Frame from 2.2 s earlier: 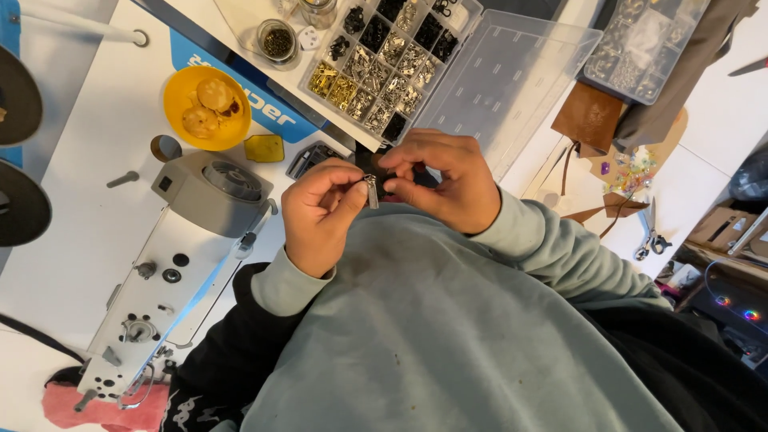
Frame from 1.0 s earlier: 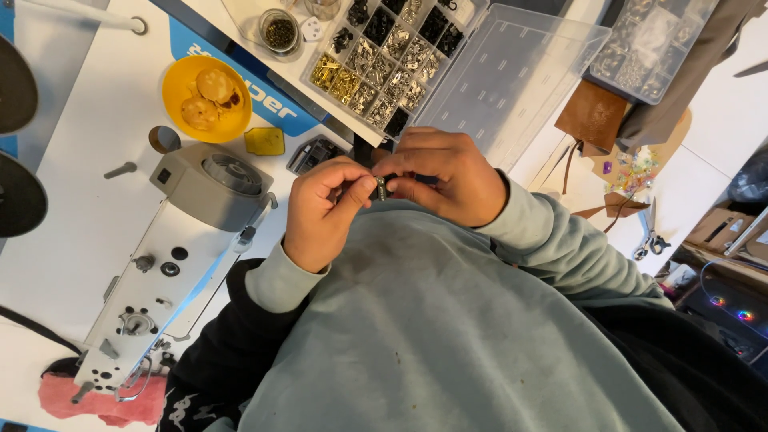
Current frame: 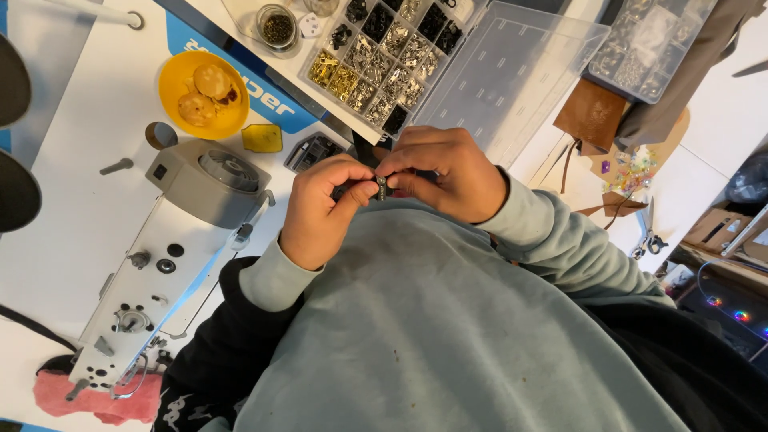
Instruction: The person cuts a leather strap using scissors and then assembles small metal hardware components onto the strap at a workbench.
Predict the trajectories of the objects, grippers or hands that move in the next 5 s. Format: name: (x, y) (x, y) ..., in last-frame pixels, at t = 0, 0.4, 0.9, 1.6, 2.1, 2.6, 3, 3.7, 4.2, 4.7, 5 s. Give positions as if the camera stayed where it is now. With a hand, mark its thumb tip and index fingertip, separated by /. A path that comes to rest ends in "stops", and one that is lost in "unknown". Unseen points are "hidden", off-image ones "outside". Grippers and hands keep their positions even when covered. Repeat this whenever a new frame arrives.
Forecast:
black zipper tape: (365, 154) (367, 156) (364, 150) (367, 141) (344, 152) (356, 151) (357, 150) (357, 174) (376, 164) (382, 170) (375, 176)
silver zipper slider: (382, 187) (383, 194) (373, 169) (376, 176) hidden hidden hidden hidden (406, 219) (397, 202) (392, 205)
left hand: (376, 178)/(372, 186) (378, 181)/(375, 192) (362, 156)/(366, 167) (362, 170)/(380, 154) (373, 180)/(377, 183) (370, 187)/(374, 172) (368, 177)/(377, 169) (375, 197)/(383, 215) (366, 214)/(369, 215) (395, 203)/(388, 194) (383, 197)/(385, 208)
right hand: (384, 179)/(379, 176) (383, 183)/(385, 186) (404, 156)/(401, 152) (373, 180)/(379, 188) (377, 189)/(383, 200) (374, 186)/(384, 205) (376, 187)/(381, 206) (385, 215)/(406, 228) (406, 217)/(416, 237) (402, 203)/(400, 225) (399, 207)/(405, 231)

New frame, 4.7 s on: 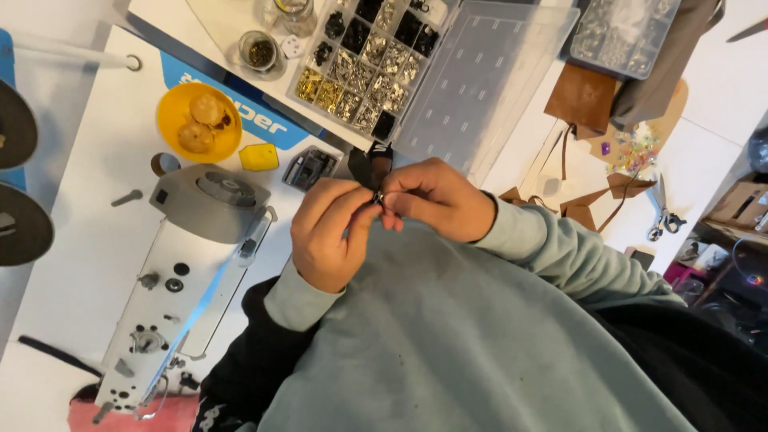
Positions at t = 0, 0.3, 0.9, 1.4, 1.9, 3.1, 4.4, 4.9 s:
black zipper tape: (361, 169) (355, 175) (349, 189) (345, 175) (335, 177) (350, 165) (312, 131) (306, 132)
silver zipper slider: (379, 198) (374, 201) (363, 194) (362, 170) (360, 160) hidden (348, 191) (357, 185)
left hand: (375, 198)/(369, 191) (361, 193)/(367, 205) (351, 197)/(352, 175) (347, 173)/(350, 183) (342, 167)/(341, 189) (342, 164)/(344, 179) (294, 108)/(297, 146) (281, 104)/(287, 125)
right hand: (386, 199)/(386, 221) (382, 203)/(392, 226) (370, 194)/(379, 220) (368, 178)/(370, 168) (363, 172)/(372, 162) (366, 166)/(364, 165) (355, 189)/(365, 191) (364, 188)/(369, 187)

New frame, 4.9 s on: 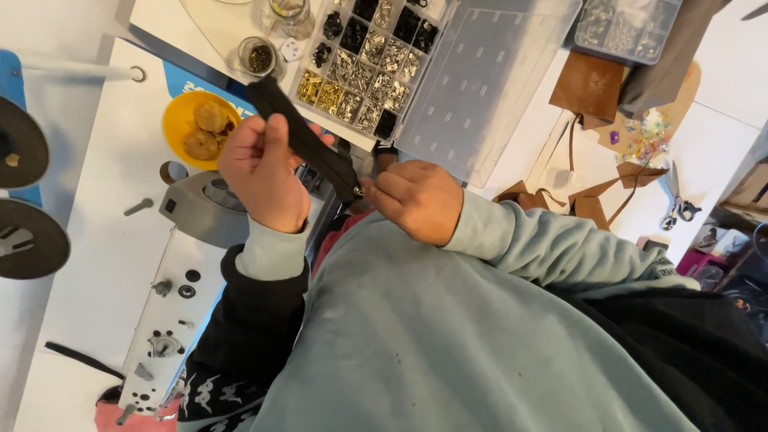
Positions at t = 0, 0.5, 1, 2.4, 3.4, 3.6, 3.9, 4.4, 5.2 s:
black zipper tape: (306, 140) (337, 105) (346, 168) (390, 178) (385, 149) (380, 138) (363, 140) (347, 154) (333, 159)
silver zipper slider: (359, 191) (377, 154) hidden hidden hidden hidden hidden hidden hidden
left hand: (280, 115)/(288, 135) (355, 167)/(330, 114) (346, 163)/(359, 154) (371, 203)/(363, 207) (371, 153)/(375, 153) (370, 145)/(366, 146) (361, 156)/(358, 158) (342, 184)/(339, 186) (336, 201)/(337, 204)
right hand: (366, 193)/(371, 192) (383, 158)/(378, 162) (388, 150)/(384, 142) (412, 182)/(409, 167) (386, 158)/(380, 163) (380, 147)/(377, 146) (405, 47)/(401, 44) (414, 12)/(413, 17) (420, 0)/(417, 4)

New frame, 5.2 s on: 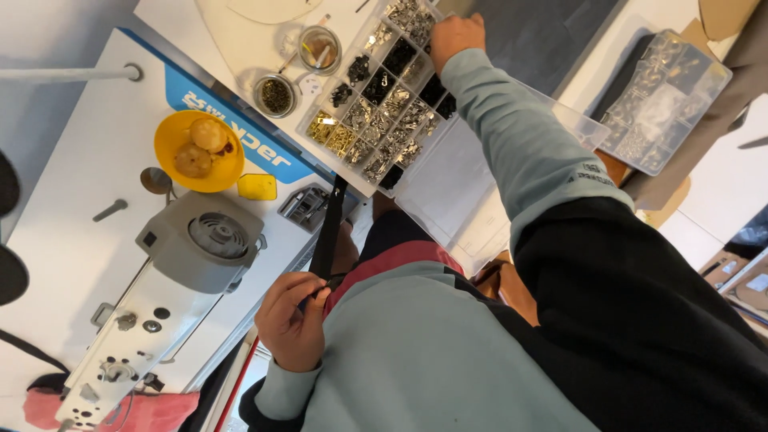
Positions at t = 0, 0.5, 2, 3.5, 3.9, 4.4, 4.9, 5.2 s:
black zipper tape: (326, 238) (317, 244) (329, 328) (350, 331) (349, 337) (339, 308) (339, 302) (325, 311)
silver zipper slider: hidden hidden (340, 325) (357, 319) (352, 325) (342, 327) (344, 316) (331, 331)
left hand: (322, 284)/(323, 287) (314, 278)/(308, 279) (328, 314)/(327, 312) (350, 312)/(348, 317) (345, 310)/(347, 313) (332, 317)/(338, 313) (333, 310)/(332, 318) (323, 321)/(323, 331)
right hand: (447, 47)/(443, 49) (429, 166)/(427, 172) (337, 329)/(343, 318) (360, 325)/(358, 315) (352, 329)/(346, 320) (366, 340)/(367, 320) (351, 327)/(351, 319) (337, 341)/(344, 319)

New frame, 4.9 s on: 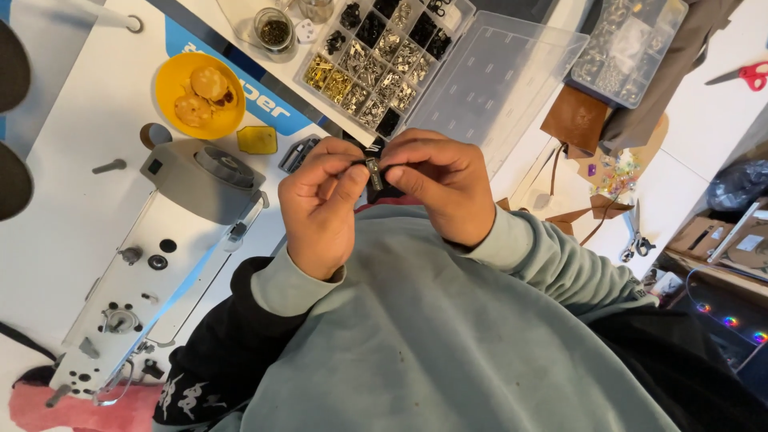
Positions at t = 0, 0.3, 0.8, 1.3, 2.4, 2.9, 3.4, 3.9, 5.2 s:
black zipper tape: (370, 151) (358, 151) (347, 146) (351, 146) (337, 145) (342, 150) (343, 152) (343, 155) (333, 149)
silver zipper slider: (374, 173) (364, 181) (367, 182) (372, 179) (358, 188) (360, 194) (364, 197) (365, 200) (345, 190)
left hand: (363, 165)/(362, 178) (356, 168)/(356, 183) (356, 172)/(358, 183) (362, 172)/(360, 190) (350, 176)/(348, 187) (354, 183)/(351, 193) (357, 187)/(355, 195) (358, 188)/(354, 197) (343, 178)/(348, 185)
right hand: (384, 169)/(383, 163) (373, 177)/(378, 156) (368, 182)/(371, 158) (367, 170)/(366, 162) (353, 173)/(349, 168) (358, 180)/(354, 176) (358, 181)/(357, 181) (362, 187)/(356, 181) (361, 186)/(358, 176)

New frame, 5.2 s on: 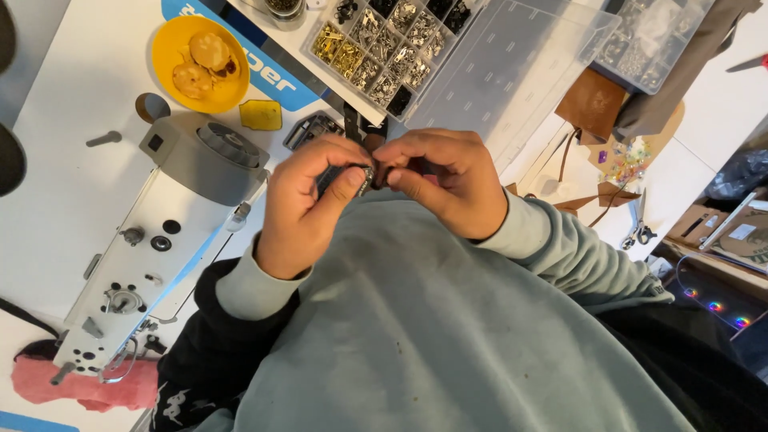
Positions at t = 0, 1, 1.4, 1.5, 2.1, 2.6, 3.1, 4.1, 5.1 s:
black zipper tape: (355, 134) (369, 184) (377, 182) (379, 183) (368, 167) (372, 143) (361, 137) stops
silver zipper slider: (366, 179) (370, 152) (375, 148) (377, 148) (359, 145) (346, 158) (368, 168) (374, 173) (369, 177)
left hand: (364, 166)/(368, 173) (356, 146)/(366, 165) (367, 148)/(366, 146) (365, 148)/(367, 145) (345, 139)/(349, 145) (335, 142)/(348, 150) (358, 155)/(359, 163) (365, 157)/(364, 174) (363, 160)/(365, 173)
right hand: (384, 176)/(380, 165) (368, 161)/(374, 141) (374, 153)/(380, 137) (374, 152)/(379, 137) (378, 178)/(385, 151) (407, 148)/(413, 142) (377, 167)/(384, 136) (378, 162)/(373, 153) (380, 166)/(381, 144)

